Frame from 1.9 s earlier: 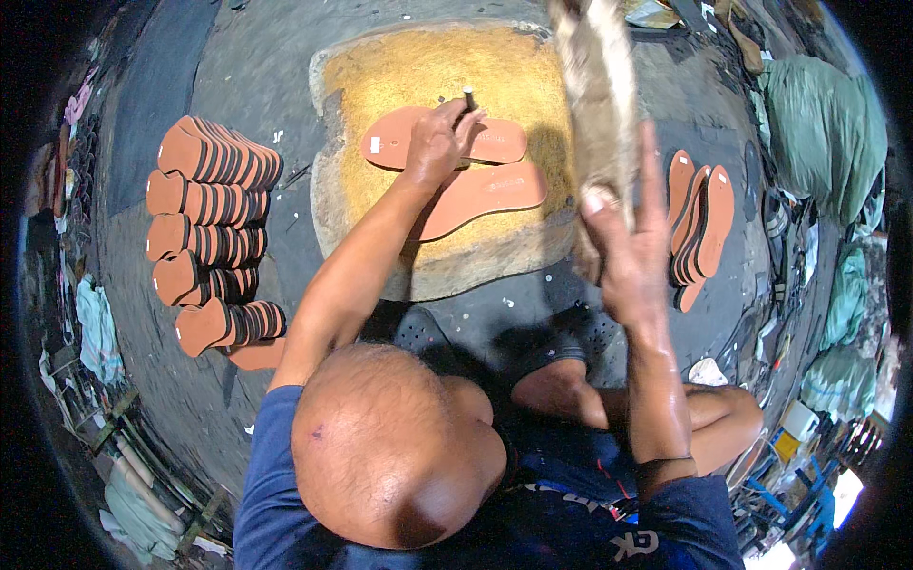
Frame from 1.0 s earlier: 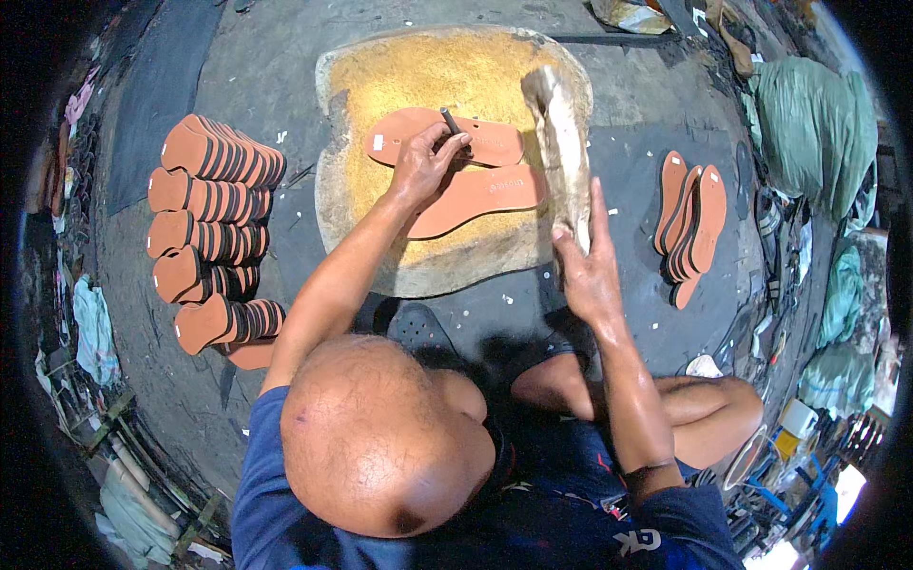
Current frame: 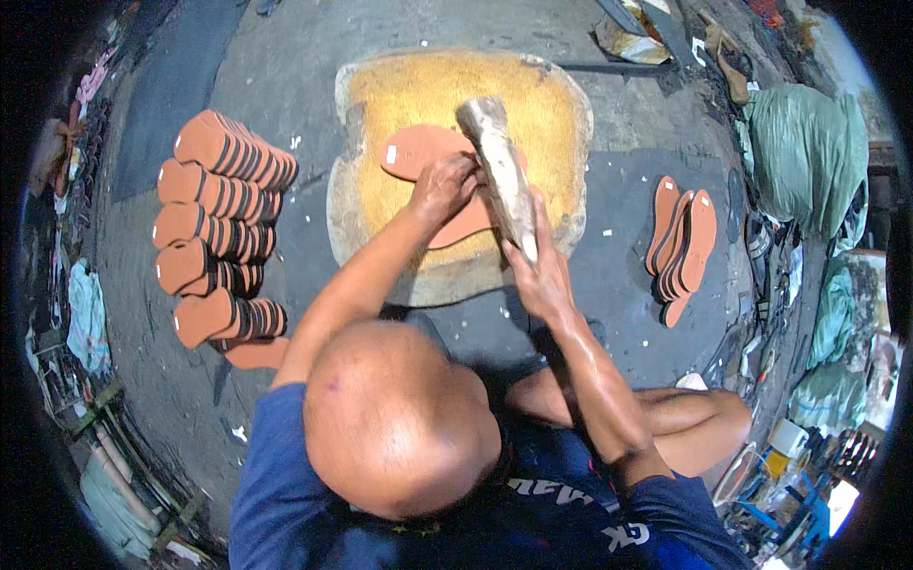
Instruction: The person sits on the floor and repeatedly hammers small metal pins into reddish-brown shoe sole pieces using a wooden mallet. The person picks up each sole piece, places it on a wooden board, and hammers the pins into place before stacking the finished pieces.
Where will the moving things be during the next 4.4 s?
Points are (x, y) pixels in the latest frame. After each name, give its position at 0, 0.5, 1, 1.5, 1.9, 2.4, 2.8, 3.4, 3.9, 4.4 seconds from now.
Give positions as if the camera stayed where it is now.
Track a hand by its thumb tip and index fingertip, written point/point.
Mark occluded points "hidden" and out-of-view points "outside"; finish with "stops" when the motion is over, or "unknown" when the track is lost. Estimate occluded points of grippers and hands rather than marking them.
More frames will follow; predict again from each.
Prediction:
wooden club mallet: (501, 175) (531, 203) (592, 179) (532, 206) (538, 222) (581, 187) (815, 385) (536, 232) (596, 233) (596, 233)
thin metal punch: (472, 162) (439, 133) (487, 170) (501, 185) (458, 156) (484, 194) (507, 204) (410, 164) (349, 313) (332, 293)
reddish-brown sole: (465, 218) (465, 218) (465, 218) (465, 218) (465, 218) (465, 218) (465, 218) (465, 218) (452, 219) (433, 143)
left hand: (485, 180)/(481, 169) (456, 135)/(462, 144) (498, 179)/(489, 183) (507, 199)/(497, 186) (475, 162)/(478, 168) (496, 203)/(489, 207) (515, 218)/(504, 211) (415, 165)/(422, 169) (336, 291)/(347, 295) (334, 291)/(342, 295)
right hand: (525, 243)/(559, 194) (541, 262)/(567, 213) (583, 240)/(617, 190) (540, 264)/(569, 211) (546, 287)/(568, 238) (580, 264)/(612, 210) (671, 275)/(695, 217) (544, 286)/(572, 245) (509, 243)/(515, 195) (490, 174)/(466, 131)

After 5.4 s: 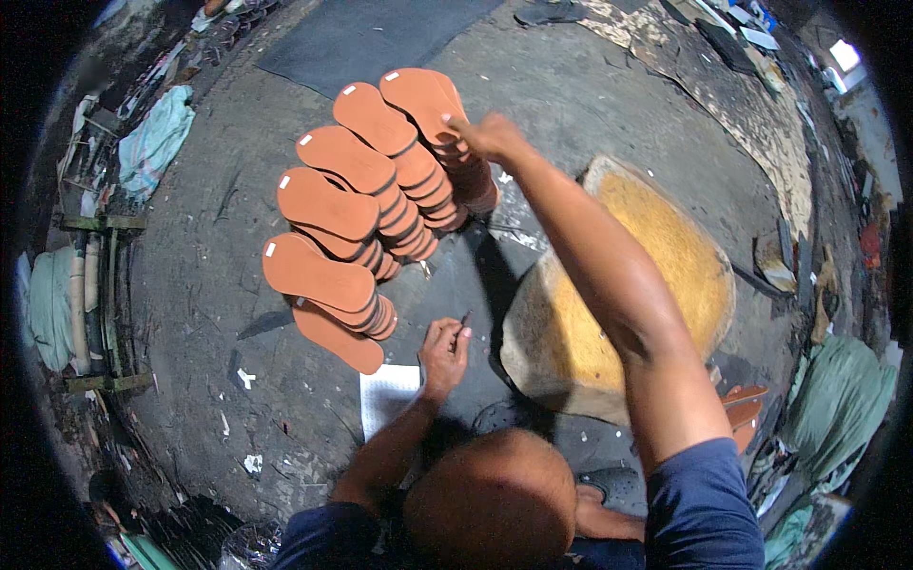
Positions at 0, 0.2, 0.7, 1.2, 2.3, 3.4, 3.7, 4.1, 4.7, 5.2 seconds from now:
wooden club mallet: (697, 419) (697, 419) (697, 419) (697, 419) (697, 419) (697, 419) (697, 419) (697, 419) (739, 397) (648, 393)
thin metal punch: (459, 331) (462, 334) (461, 324) (450, 330) (610, 362) (607, 370) (609, 334) (597, 307) (572, 326) (580, 337)
reddish-brown sole: hidden hidden (613, 232) (656, 303) (617, 361) stops
reddish-brown sole: hidden hidden (627, 225) (677, 306) (660, 293) (635, 314) stops
reddish-brown sole: hidden hidden (633, 213) (675, 294) (658, 286) (653, 267) stops
reddish-brown sole: (427, 104) (419, 102) (637, 200) (669, 276) (654, 275) (674, 229) (688, 244) stops
left hand: (469, 330)/(463, 327) (468, 332)/(463, 330) (465, 325)/(459, 322) (470, 320)/(466, 319) (617, 358)/(612, 374) (612, 369)/(608, 378) (619, 333)/(615, 345) (602, 308)/(599, 313) (579, 333)/(571, 333) (582, 352)/(576, 339)
right hand: (450, 126)/(486, 132) (433, 138)/(455, 139) (649, 298)/(668, 239) (639, 338)/(680, 302) (651, 317)/(661, 277) (671, 256)/(683, 227) (654, 308)/(650, 305) (656, 388)/(654, 385) (710, 428)/(710, 411) (642, 455)/(676, 408)

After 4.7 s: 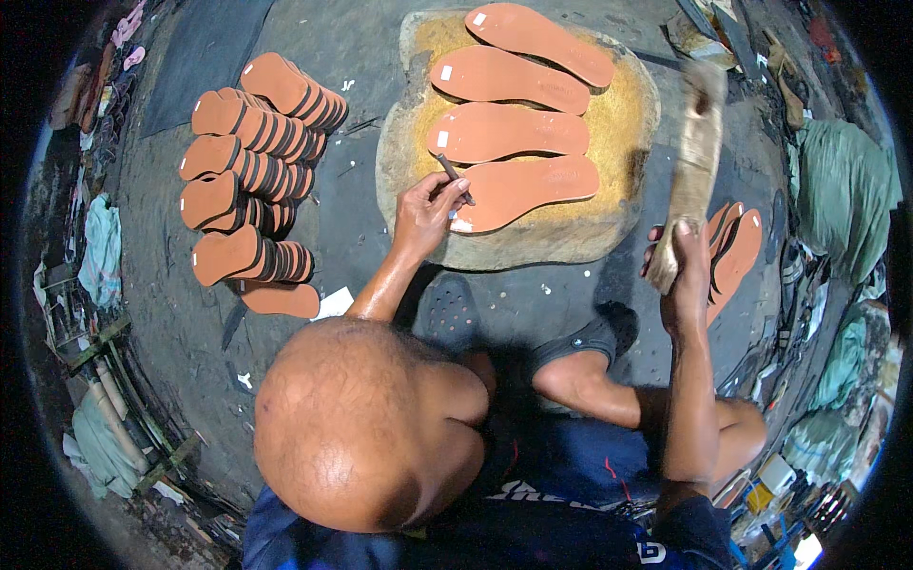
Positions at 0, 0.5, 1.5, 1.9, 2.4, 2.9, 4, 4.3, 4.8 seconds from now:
wooden club mallet: (693, 174) (538, 202) (542, 180) (565, 132) (496, 146) (548, 156) (555, 131) (556, 125) (634, 59)
thin metal punch: (455, 178) (469, 185) (443, 122) (451, 123) (465, 123) (425, 62) (440, 71) (392, 27) (475, 11)
left hand: (463, 181)/(462, 186) (479, 199)/(468, 189) (447, 121)/(449, 127) (464, 129)/(461, 133) (469, 143)/(466, 133) (431, 60)/(437, 67) (458, 71)/(455, 73) (396, 25)/(411, 26) (485, 17)/(482, 21)
right hand: (675, 225)/(671, 207) (576, 281)/(600, 210) (559, 254)/(583, 203) (580, 222)/(609, 158) (525, 221)/(553, 168) (564, 228)/(591, 176) (570, 199)/(592, 150) (573, 197)/(593, 147) (637, 136)/(663, 99)

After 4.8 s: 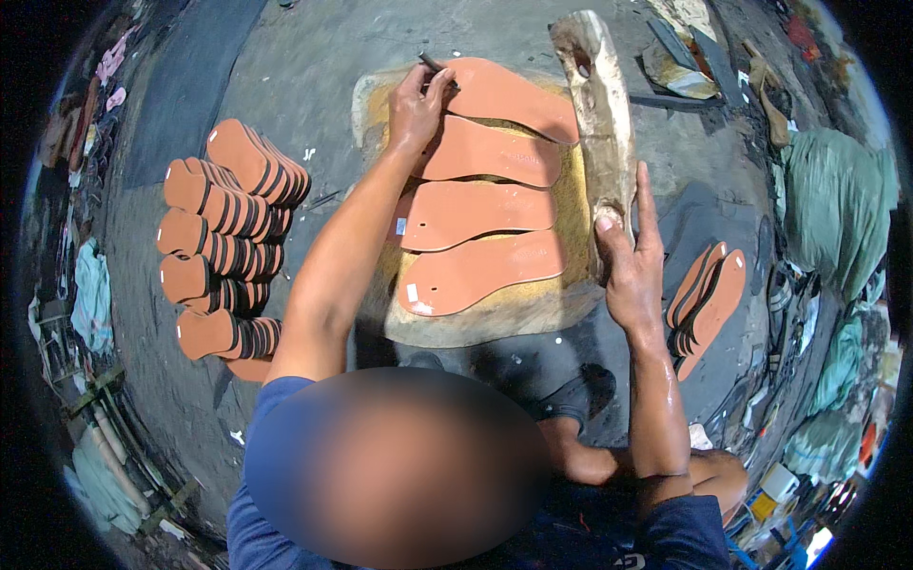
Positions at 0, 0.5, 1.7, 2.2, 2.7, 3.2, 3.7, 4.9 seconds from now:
wooden club mallet: (602, 131) (775, 156) (674, 151) (796, 250) (585, 164) (620, 150) (775, 242) (627, 126)
thin metal punch: (435, 68) (458, 75) (526, 81) (553, 97) (523, 69) (515, 93) (546, 107) (504, 118)
left hand: (445, 74)/(443, 78) (466, 82)/(462, 72) (538, 89)/(529, 91) (555, 106)/(551, 95) (531, 75)/(525, 79) (525, 101)/(518, 102) (547, 116)/(544, 106) (516, 133)/(504, 133)
right hand: (604, 219)/(636, 167) (758, 195)/(713, 112) (659, 206)/(685, 180) (718, 216)/(715, 157) (588, 235)/(616, 192) (616, 215)/(648, 177) (599, 215)/(618, 184) (624, 218)/(667, 156)

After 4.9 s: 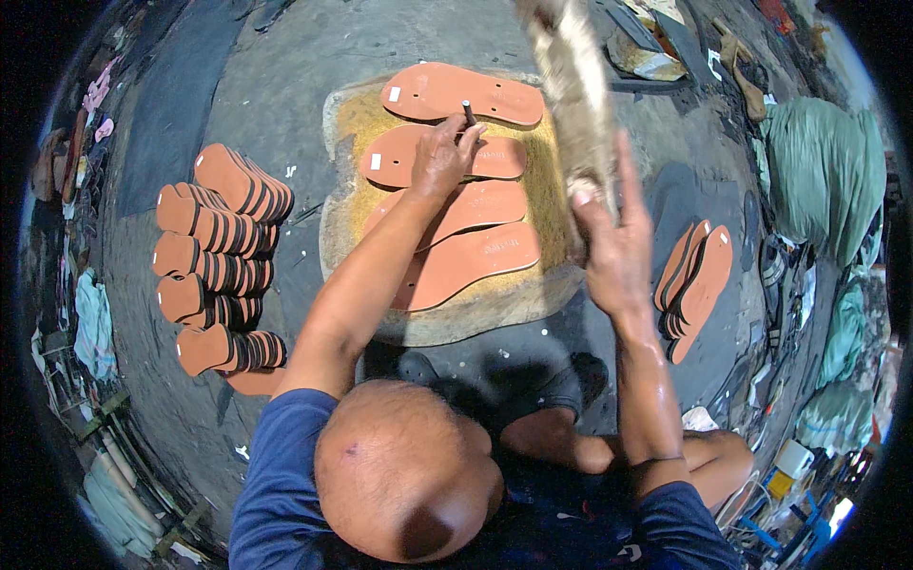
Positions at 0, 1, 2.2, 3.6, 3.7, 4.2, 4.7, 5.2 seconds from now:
wooden club mallet: (578, 107) (543, 191) (535, 196) (523, 216) (521, 214) (569, 179) (801, 311) (530, 225)
thin metal punch: (469, 117) (453, 143) (423, 144) (474, 159) (451, 156) (456, 178) (479, 193) (403, 158)
left hand: (482, 131)/(471, 132) (461, 144)/(461, 150) (421, 133)/(429, 140) (481, 168)/(470, 168) (463, 163)/(462, 167) (470, 183)/(464, 188) (482, 205)/(475, 195) (414, 152)/(424, 161)
right hand: (583, 197)/(623, 132) (549, 256)/(579, 213) (549, 258)/(573, 222) (542, 279)/(567, 229) (539, 278)/(564, 229) (572, 252)/(601, 204) (726, 306)/(716, 219) (547, 285)/(569, 233)

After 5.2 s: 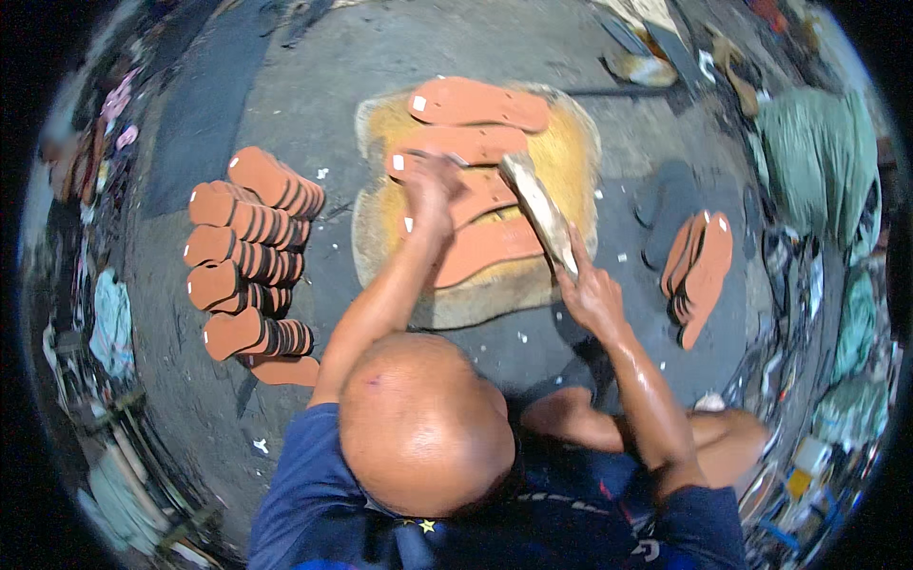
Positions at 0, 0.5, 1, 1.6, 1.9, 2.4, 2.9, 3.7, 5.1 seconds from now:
wooden club mallet: (541, 214) (593, 187) (800, 270) (539, 243) (578, 211) (737, 308) (552, 256) (602, 314) (602, 314)
thin metal punch: (428, 160) (481, 208) (498, 209) (474, 210) (489, 224) (514, 238) (436, 215) (397, 312) (401, 265)
reddish-brown sole: (481, 248) (481, 248) (481, 248) (481, 248) (481, 248) (481, 248) (481, 248) (445, 201) hidden
left hand: (438, 154)/(447, 162) (492, 208)/(490, 217) (507, 222)/(497, 218) (479, 207)/(483, 216) (500, 233)/(494, 237) (518, 247)/(510, 237) (438, 211)/(450, 215) (404, 318)/(406, 325) (410, 268)/(410, 268)
right hand: (559, 270)/(576, 223) (600, 245)/(622, 208) (796, 308)/(759, 207) (558, 304)/(581, 261) (589, 279)/(611, 237) (589, 301)/(627, 237) (560, 316)/(591, 273) (475, 227)/(453, 185) (624, 200)/(653, 168)

